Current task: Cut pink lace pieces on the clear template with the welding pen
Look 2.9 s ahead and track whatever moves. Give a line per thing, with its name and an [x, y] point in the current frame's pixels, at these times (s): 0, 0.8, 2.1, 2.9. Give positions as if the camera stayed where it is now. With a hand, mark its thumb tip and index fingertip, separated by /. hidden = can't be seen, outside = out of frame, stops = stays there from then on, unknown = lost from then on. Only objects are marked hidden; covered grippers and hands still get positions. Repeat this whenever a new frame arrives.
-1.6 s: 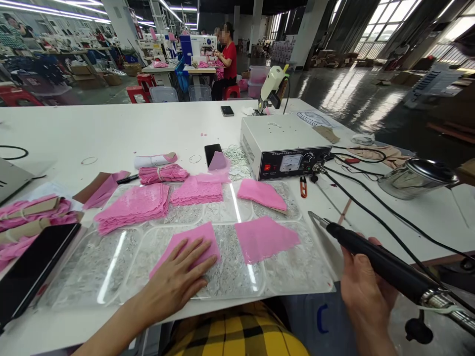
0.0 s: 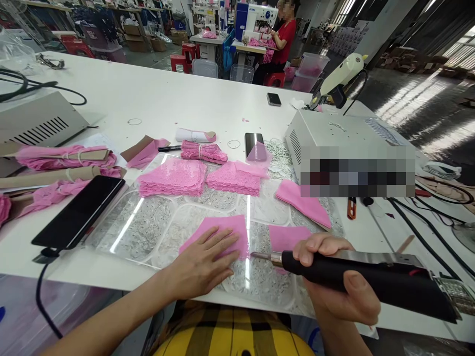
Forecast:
right hand: [351, 269]/[322, 254] [348, 272]/[321, 253] [346, 273]/[322, 253] [338, 270]/[318, 256]

